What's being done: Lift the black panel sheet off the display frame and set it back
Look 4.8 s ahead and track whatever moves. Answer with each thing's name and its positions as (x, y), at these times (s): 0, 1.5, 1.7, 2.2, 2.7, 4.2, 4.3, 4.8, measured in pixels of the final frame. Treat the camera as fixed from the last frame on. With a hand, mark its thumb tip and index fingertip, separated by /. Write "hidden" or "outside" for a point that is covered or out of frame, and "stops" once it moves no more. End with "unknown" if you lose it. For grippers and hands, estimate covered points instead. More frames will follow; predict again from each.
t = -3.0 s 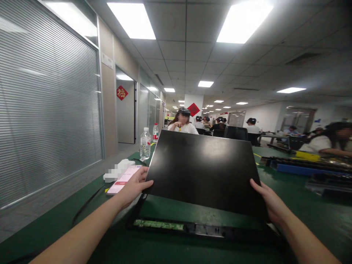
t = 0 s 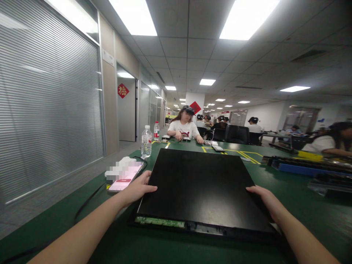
left hand: (158, 188)/(158, 177) (160, 188)/(158, 177) (159, 189)/(158, 178) (160, 189)/(158, 178) (159, 188)/(158, 177) (157, 180)/(156, 174) (159, 181)/(157, 175) (160, 182)/(160, 177)

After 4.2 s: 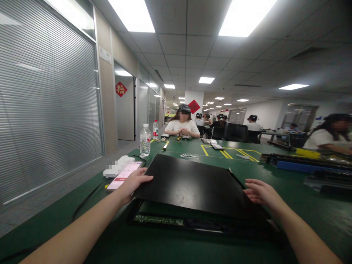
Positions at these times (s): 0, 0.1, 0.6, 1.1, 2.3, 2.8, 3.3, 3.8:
right hand: (244, 184)/(245, 181) (245, 184)/(246, 181) (247, 184)/(247, 181) (248, 186)/(246, 185) (246, 188)/(244, 188) (246, 186)/(247, 192) (253, 195)/(246, 191) (253, 200)/(243, 195)

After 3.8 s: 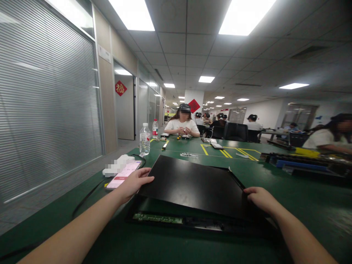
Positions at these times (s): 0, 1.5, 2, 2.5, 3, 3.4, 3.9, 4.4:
left hand: (157, 178)/(157, 171) (145, 181)/(151, 183) (145, 181)/(151, 182) (145, 182)/(151, 183) (154, 191)/(158, 181) (152, 211)/(163, 194) (150, 210)/(163, 193) (150, 210)/(161, 196)

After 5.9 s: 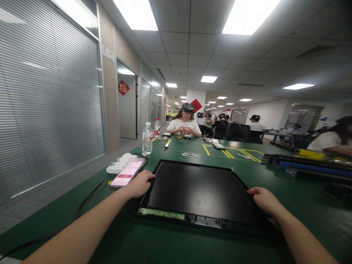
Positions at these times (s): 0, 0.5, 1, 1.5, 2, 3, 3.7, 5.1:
black panel sheet: (199, 189) (200, 189) (200, 189) (199, 189) (199, 188) (200, 186) (199, 184) (199, 182)
left hand: (147, 183)/(156, 178) (147, 183)/(156, 177) (148, 183)/(156, 179) (148, 183)/(156, 179) (149, 181)/(154, 174) (152, 178)/(155, 171) (155, 175)/(154, 167) (162, 175)/(161, 171)
right hand: (256, 199)/(246, 194) (256, 199)/(246, 194) (256, 199)/(246, 194) (255, 199)/(246, 194) (255, 198)/(246, 194) (258, 199)/(248, 194) (257, 199)/(247, 194) (251, 190)/(248, 188)

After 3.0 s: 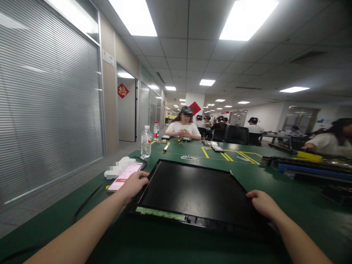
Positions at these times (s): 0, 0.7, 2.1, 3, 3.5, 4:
black panel sheet: (198, 190) (197, 188) (196, 186) (208, 177) (241, 170) hidden
left hand: (149, 182)/(152, 176) (153, 179)/(151, 171) (159, 180)/(158, 176) (154, 173)/(158, 169) (155, 187)/(159, 180) (154, 191)/(159, 186)
right hand: (255, 202)/(245, 197) (254, 202)/(245, 197) (248, 194)/(245, 192) unknown

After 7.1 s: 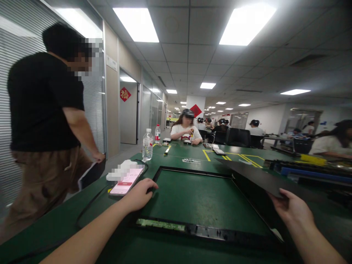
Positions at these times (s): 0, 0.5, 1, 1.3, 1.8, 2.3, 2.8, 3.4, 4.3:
black panel sheet: (261, 181) (240, 177) (214, 172) (207, 171) (207, 179) (206, 183) (206, 186) stops
left hand: (151, 193)/(158, 189) (154, 180)/(157, 177) (156, 178)/(157, 169) (156, 180)/(154, 167) (159, 189)/(158, 177) (158, 195)/(159, 179) (160, 193)/(160, 178) (159, 197)/(160, 181) (159, 197)/(161, 180)

